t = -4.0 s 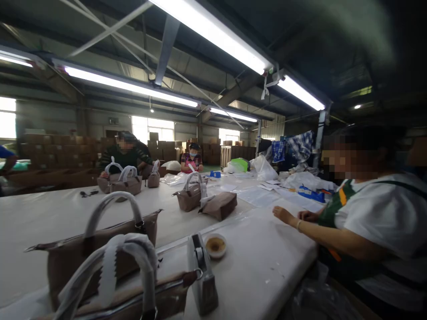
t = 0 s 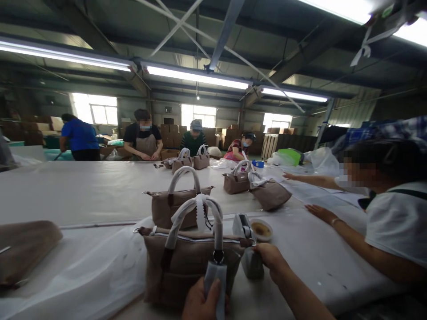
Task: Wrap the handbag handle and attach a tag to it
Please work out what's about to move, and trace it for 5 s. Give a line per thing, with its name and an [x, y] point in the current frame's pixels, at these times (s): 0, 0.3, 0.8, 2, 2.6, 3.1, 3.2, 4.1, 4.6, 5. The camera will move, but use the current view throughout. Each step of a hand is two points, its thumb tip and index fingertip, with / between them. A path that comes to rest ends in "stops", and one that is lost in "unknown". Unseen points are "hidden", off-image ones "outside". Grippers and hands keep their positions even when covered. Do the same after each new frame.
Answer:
translucent white wrapping sleeve: [216, 286] [216, 288] [215, 290] [215, 290] [208, 306] outside outside [210, 316] stops
left hand: [221, 277]/[220, 291] [219, 277]/[219, 291] [220, 275]/[221, 290] [215, 286]/[219, 296] [215, 278]/[220, 295] outside outside outside outside unknown
right hand: [253, 246]/[252, 252] [259, 252]/[257, 256] [253, 283]/[256, 300] [219, 278]/[227, 297] [225, 274]/[227, 297] [212, 283]/[217, 298] [219, 293]/[216, 301] outside [252, 244]/[252, 249] [258, 263]/[259, 268]

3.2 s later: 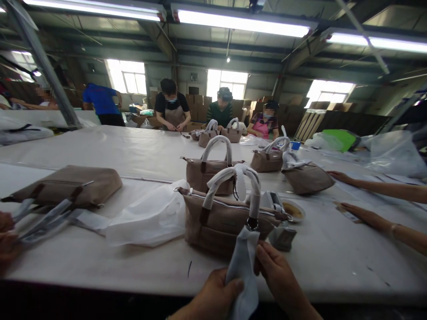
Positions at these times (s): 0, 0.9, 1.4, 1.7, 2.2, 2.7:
translucent white wrapping sleeve: [243, 268] [241, 264] [240, 260] [240, 262] [241, 265] [242, 259]
left hand: [247, 285]/[247, 289] [237, 284]/[237, 295] [238, 282]/[231, 290] unknown
right hand: [255, 251]/[248, 255] [237, 269]/[232, 274] [287, 219]/[284, 224] [293, 237]/[290, 241] [273, 277]/[273, 287] [229, 274]/[231, 288]

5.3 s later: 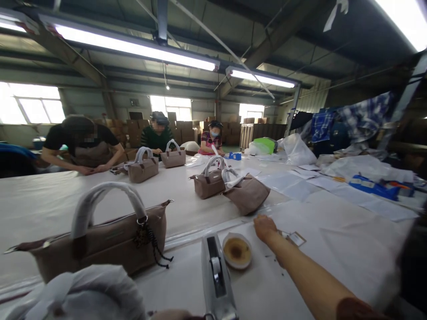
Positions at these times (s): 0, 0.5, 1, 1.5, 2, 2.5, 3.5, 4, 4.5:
brown paper hang tag: hidden [262, 221] [261, 259] outside outside hidden hidden hidden hidden

